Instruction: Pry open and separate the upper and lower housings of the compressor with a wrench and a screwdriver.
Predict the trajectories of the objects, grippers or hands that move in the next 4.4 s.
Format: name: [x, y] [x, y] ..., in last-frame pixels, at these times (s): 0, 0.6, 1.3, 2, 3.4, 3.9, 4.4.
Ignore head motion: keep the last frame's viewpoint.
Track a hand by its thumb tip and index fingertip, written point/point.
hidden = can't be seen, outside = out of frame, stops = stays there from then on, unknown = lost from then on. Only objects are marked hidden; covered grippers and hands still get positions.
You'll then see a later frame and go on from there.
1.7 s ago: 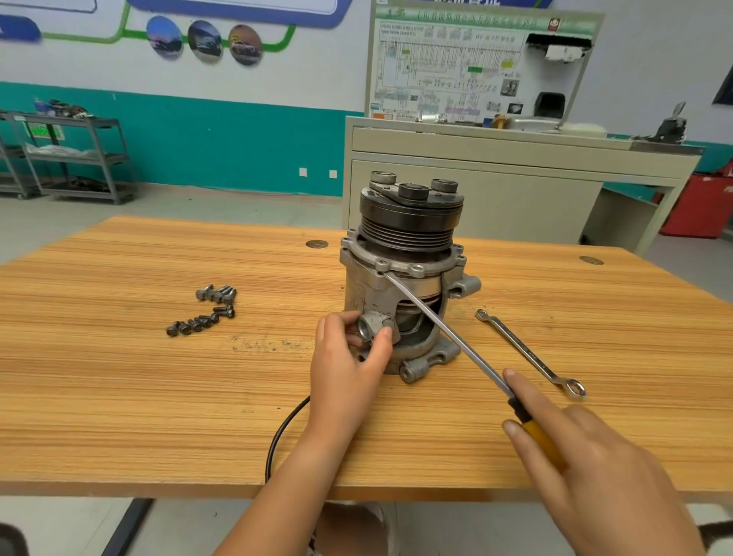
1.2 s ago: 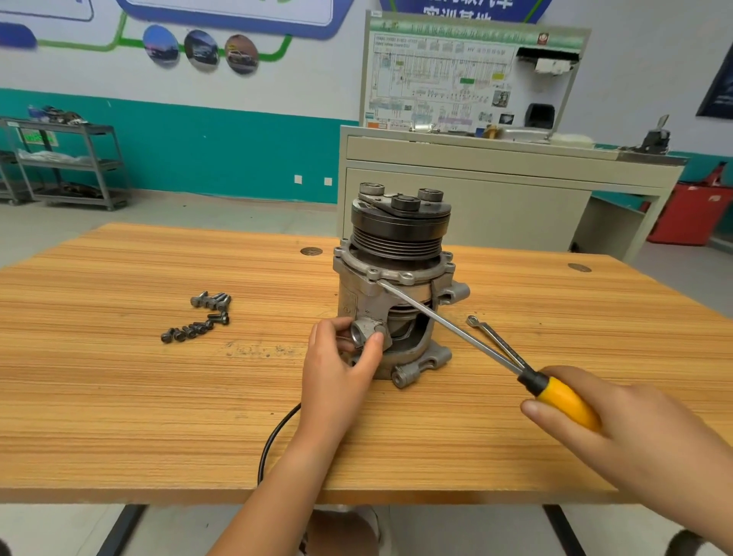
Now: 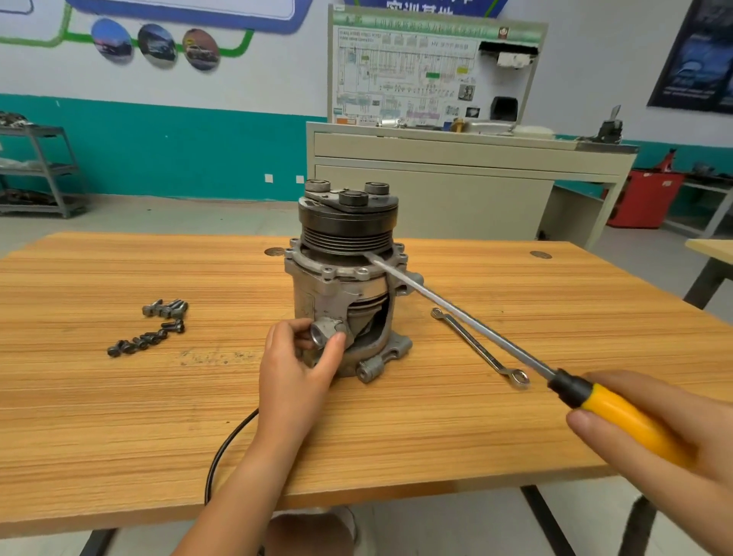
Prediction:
yellow-handled screwdriver: [547, 374] [533, 352] [496, 369] [483, 353] [385, 350] hidden hidden
left hand: [338, 335]/[315, 320] [336, 336]/[314, 321] [343, 332]/[320, 324] [340, 332]/[319, 325] [258, 227]/[303, 253] unknown
right hand: [595, 421]/[554, 366] [550, 388]/[555, 384] [497, 392]/[498, 360] [476, 360]/[482, 320] [351, 402]/[382, 397] unknown

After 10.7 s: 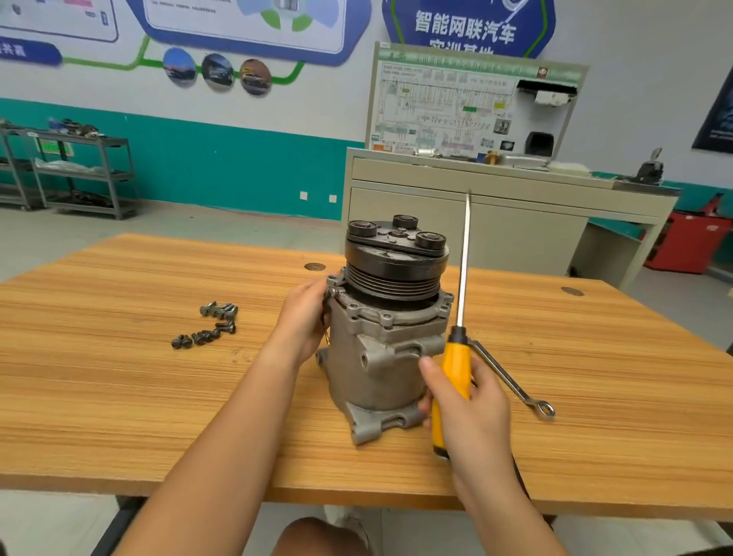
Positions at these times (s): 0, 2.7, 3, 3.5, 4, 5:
yellow-handled screwdriver: [459, 327] hidden hidden [542, 360] [530, 351] [530, 351]
compressor upper housing with black pulley: [394, 266] hidden hidden [379, 265] [396, 265] [430, 250]
gray metal compressor lower housing: [381, 369] hidden hidden [385, 366] [395, 356] [413, 318]

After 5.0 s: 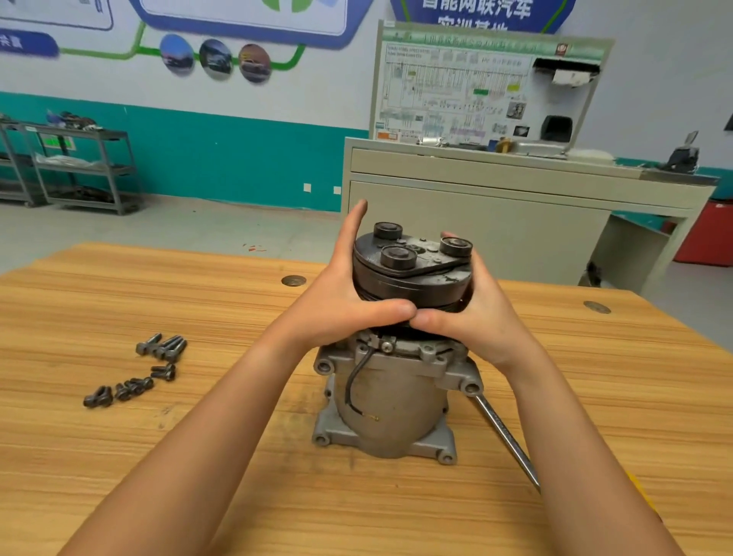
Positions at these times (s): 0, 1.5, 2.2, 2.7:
compressor upper housing with black pulley: [410, 287] [173, 379] [238, 371] [241, 366]
left hand: [406, 309]/[365, 202] [137, 329]/[171, 284] [230, 275]/[257, 290] [232, 294]/[251, 301]
right hand: [406, 332]/[428, 237] [100, 366]/[183, 315] [234, 313]/[285, 290] [186, 333]/[260, 268]

